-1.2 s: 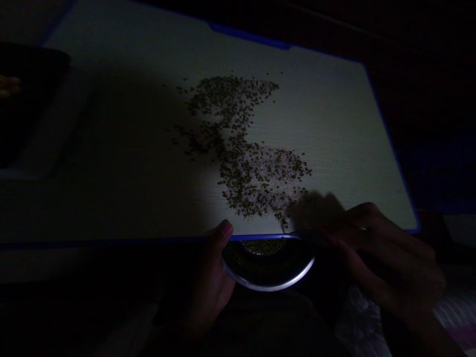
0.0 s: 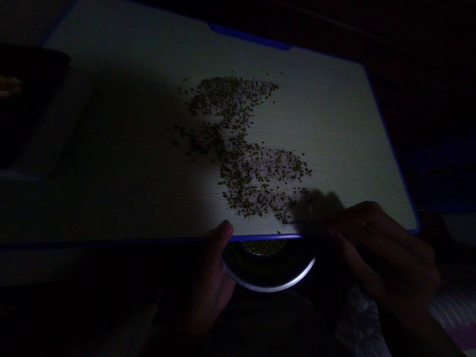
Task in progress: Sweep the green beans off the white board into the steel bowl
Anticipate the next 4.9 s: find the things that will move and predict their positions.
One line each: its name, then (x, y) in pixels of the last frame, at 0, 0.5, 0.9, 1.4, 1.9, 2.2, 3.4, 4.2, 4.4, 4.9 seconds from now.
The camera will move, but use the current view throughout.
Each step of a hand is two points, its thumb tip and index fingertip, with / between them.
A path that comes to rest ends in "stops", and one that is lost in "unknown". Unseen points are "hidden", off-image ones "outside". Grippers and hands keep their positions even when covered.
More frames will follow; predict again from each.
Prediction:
clear plastic scraper: (308, 221) (310, 222) (300, 228) (302, 226) (309, 213) (305, 223) (306, 221) (305, 227) (307, 218) (304, 222)
right hand: (332, 234)/(325, 236) (331, 235)/(322, 233) (326, 239)/(316, 238) (326, 237)/(316, 237) (327, 229)/(318, 229) (326, 235)/(319, 236) (332, 237)/(321, 237) (331, 239)/(322, 242) (332, 232)/(320, 232) (327, 237)/(312, 235)

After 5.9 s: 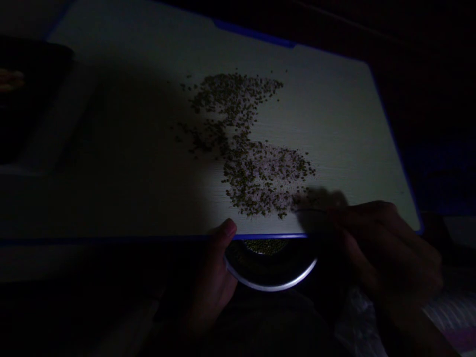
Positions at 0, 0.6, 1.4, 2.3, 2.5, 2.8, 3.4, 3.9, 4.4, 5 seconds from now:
clear plastic scraper: (312, 210) (309, 217) (309, 216) (298, 227) (304, 221) (306, 215) (310, 215) (294, 224) (306, 208) (286, 229)
left hand: (232, 218)/(232, 198) (234, 218)/(235, 200) (232, 217)/(236, 202) (234, 219)/(235, 202) (236, 218)/(233, 202) (233, 218)/(235, 204) (233, 219)/(234, 201) (232, 219)/(238, 208) (236, 221)/(236, 202) (233, 218)/(234, 202)
right hand: (335, 225)/(327, 219) (332, 232)/(323, 232) (326, 230)/(320, 230) (325, 241)/(316, 243) (329, 235)/(324, 236) (325, 228)/(315, 228) (329, 227)/(321, 228) (319, 240)/(309, 240) (322, 226)/(312, 221) (314, 247)/(300, 246)

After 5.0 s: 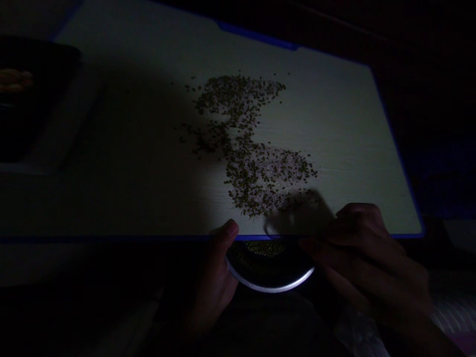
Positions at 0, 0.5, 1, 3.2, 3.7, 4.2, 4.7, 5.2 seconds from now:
steel bowl: (271, 264) (274, 264) hidden hidden hidden (267, 255) (264, 258) (261, 261)
clear plastic scraper: (289, 230) (311, 186) (255, 202) (292, 121) (295, 125) (324, 100) (299, 222) (274, 231)
scattered green beans: (252, 152) (249, 152) (245, 145) (254, 163) (255, 159) (258, 154) (260, 149) (262, 150)
right hand: (317, 249)/(303, 248) (334, 200)/(327, 196) (273, 203)/(263, 198) (297, 120)/(294, 122) (304, 123)/(293, 126) (329, 105)/(326, 88) (323, 231)/(309, 224) (303, 254)/(286, 249)

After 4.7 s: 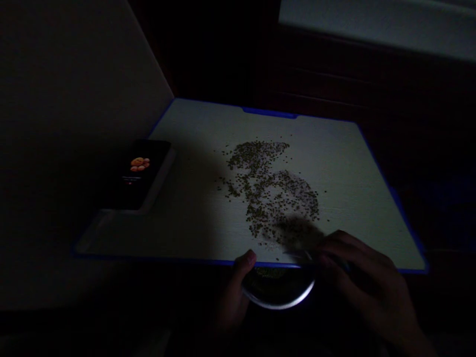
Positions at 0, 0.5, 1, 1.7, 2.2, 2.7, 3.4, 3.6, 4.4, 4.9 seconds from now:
clear plastic scraper: (301, 252) (284, 259) (303, 240) (302, 244) (291, 248) (286, 253) (292, 247) (291, 249) (285, 251) (286, 253)
left hand: (254, 250)/(257, 248) (257, 249)/(259, 252) (252, 250)/(252, 242) (253, 250)/(250, 235) (252, 250)/(255, 239) (255, 248)/(259, 247) (256, 249)/(260, 244) (259, 250)/(261, 247) stops
right hand: (320, 260)/(308, 254) (307, 279)/(293, 273) (317, 245)/(311, 237) (313, 249)/(306, 244) (310, 260)/(300, 254) (307, 266)/(295, 260) (304, 253)/(297, 245) (304, 255)/(296, 249) (308, 262)/(295, 258) (309, 266)/(296, 262)

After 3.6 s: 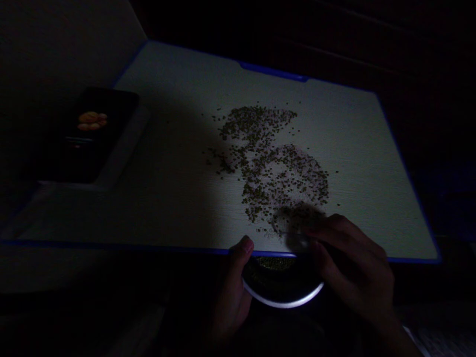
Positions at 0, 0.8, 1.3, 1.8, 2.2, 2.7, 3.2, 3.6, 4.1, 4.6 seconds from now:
right hand: (312, 244)/(304, 237) (315, 252)/(303, 249) (316, 256)/(303, 253) (318, 247)/(310, 239) (314, 243)/(306, 236) (313, 248)/(303, 245) (315, 251)/(305, 247) (314, 245)/(305, 240) (311, 258)/(298, 251) (311, 256)/(301, 249)

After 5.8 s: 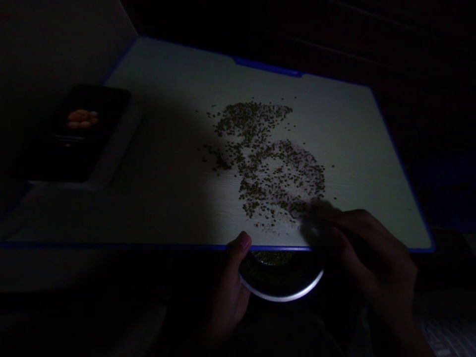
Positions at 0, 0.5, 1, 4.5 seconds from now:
clear plastic scraper: (309, 217) (313, 217) (309, 215) (222, 210)
scattered green beans: (270, 165) (270, 164) (271, 164) (244, 159)
right hand: (327, 234)/(322, 228) (324, 230)/(317, 223) (323, 228)/(316, 220) (245, 221)/(232, 214)

